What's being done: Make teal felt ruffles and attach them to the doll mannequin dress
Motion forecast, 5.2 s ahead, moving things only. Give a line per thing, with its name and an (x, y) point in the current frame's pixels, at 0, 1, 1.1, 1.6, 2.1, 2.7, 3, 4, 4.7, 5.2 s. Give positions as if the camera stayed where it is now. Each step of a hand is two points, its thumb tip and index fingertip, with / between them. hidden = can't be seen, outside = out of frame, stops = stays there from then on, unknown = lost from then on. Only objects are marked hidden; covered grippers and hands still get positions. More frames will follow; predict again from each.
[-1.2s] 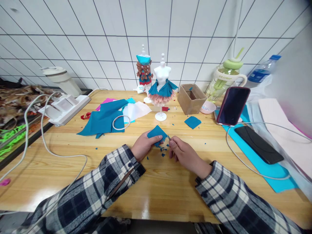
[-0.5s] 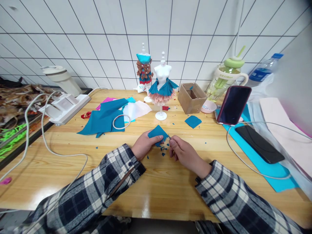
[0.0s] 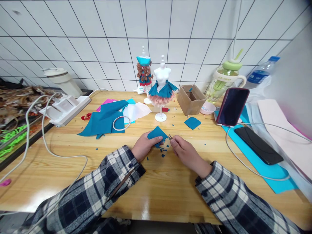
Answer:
teal felt strip with zigzag edge: (158, 134) (144, 122) (143, 122) stops
black thread snips: (171, 137) (192, 138) stops
small teal felt scraps: (163, 151) (163, 151) (163, 151) hidden hidden (161, 149) (161, 147) (190, 91) hidden hidden
left hand: (163, 137)/(164, 137) (149, 124)/(147, 124) (149, 124)/(148, 124) (149, 125)/(148, 125) (149, 125)/(148, 125) (149, 125)/(148, 126) stops
right hand: (171, 140)/(174, 148) (176, 131)/(175, 121) (168, 131)/(170, 121) (150, 173)/(145, 154) (161, 160)/(153, 149) (162, 152)/(157, 148) (165, 147)/(160, 149) (193, 90)/(189, 88) (168, 140)/(164, 136) (159, 148)/(159, 151)

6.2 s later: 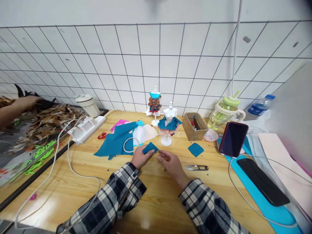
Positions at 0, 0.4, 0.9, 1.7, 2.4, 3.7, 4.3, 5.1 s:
teal felt strip with zigzag edge: (151, 148) (150, 150) (151, 151) (151, 151) (150, 149) (153, 150) (171, 161) (173, 162)
left hand: (154, 151)/(153, 152) (155, 154)/(153, 155) (156, 154)/(153, 156) (156, 154)/(153, 156) (154, 152)/(153, 152) (155, 151)/(155, 151) (169, 165)/(167, 167) (163, 169)/(169, 163)
right hand: (159, 158)/(158, 153) (155, 158)/(155, 158) (157, 158)/(155, 158) (158, 159)/(157, 160) (201, 117)/(199, 116) (171, 171)/(168, 160) (176, 163)/(174, 163) (187, 155)/(177, 155)

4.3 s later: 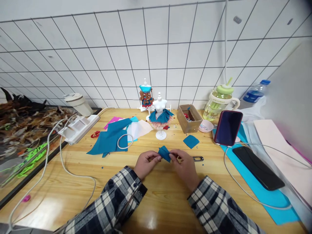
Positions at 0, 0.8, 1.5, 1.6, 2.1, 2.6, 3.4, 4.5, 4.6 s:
teal felt strip with zigzag edge: (164, 153) (165, 155) (171, 150) (171, 149) (167, 162) (158, 159) (164, 157) (159, 159) (160, 160)
black thread snips: (197, 159) (197, 159) (197, 159) (197, 159) (197, 159) (192, 158) (178, 154) (170, 162) (169, 162)
left hand: (162, 158)/(161, 160) (155, 162)/(161, 156) (151, 157)/(156, 153) (151, 156)/(156, 152) (168, 169)/(166, 154) (160, 156)/(160, 154) (165, 163)/(167, 152) (163, 157)/(164, 158) (164, 158)/(164, 160)
right hand: (170, 156)/(168, 155) (179, 147)/(170, 147) (185, 143)/(178, 142) (187, 142)/(177, 140) (174, 153)/(165, 157) (189, 161)/(191, 157) (175, 158)/(174, 159) (174, 161)/(173, 169) (173, 162)/(173, 170)

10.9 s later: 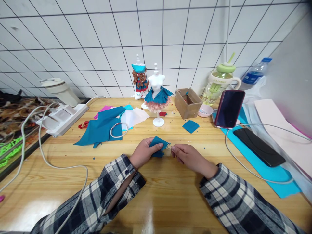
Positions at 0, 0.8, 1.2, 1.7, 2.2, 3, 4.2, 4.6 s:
black thread snips: (170, 148) (170, 150) (170, 150) (170, 151) (171, 150) (170, 151) (173, 143) (179, 144)
left hand: (165, 145)/(163, 147) (166, 147)/(164, 149) (166, 148)/(165, 150) (166, 149)/(165, 150) (166, 149)/(164, 150) (167, 149)/(165, 150) (165, 147)/(165, 144) (166, 150)/(167, 140)
right hand: (171, 146)/(174, 158) (171, 148)/(175, 160) (170, 149)/(175, 160) (170, 149)/(175, 161) (171, 149)/(174, 161) (170, 150)/(174, 161) (173, 145)/(175, 154) (171, 150)/(168, 145)

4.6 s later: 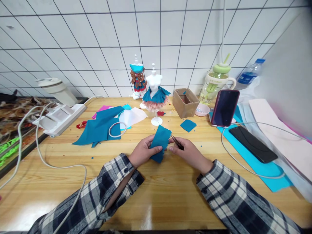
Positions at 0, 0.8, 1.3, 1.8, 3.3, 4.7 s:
teal felt strip with zigzag edge: (160, 142) (167, 142) (167, 141) (167, 145) (125, 123) (118, 136)
folded teal felt square: (188, 125) (188, 125) (188, 125) (188, 125) (187, 126) (164, 157)
black thread snips: (177, 142) (185, 137) (187, 136) (189, 133) (193, 128) (174, 144)
left hand: (164, 149)/(165, 138) (167, 153)/(168, 151) (167, 154)/(168, 153) (168, 160)/(170, 156) (139, 134)/(134, 120) (164, 155)/(163, 156)
right hand: (168, 148)/(166, 144) (175, 139)/(176, 138) (177, 135)/(180, 137) (179, 133)/(181, 134) (194, 130)/(194, 130) (167, 149)/(167, 146)

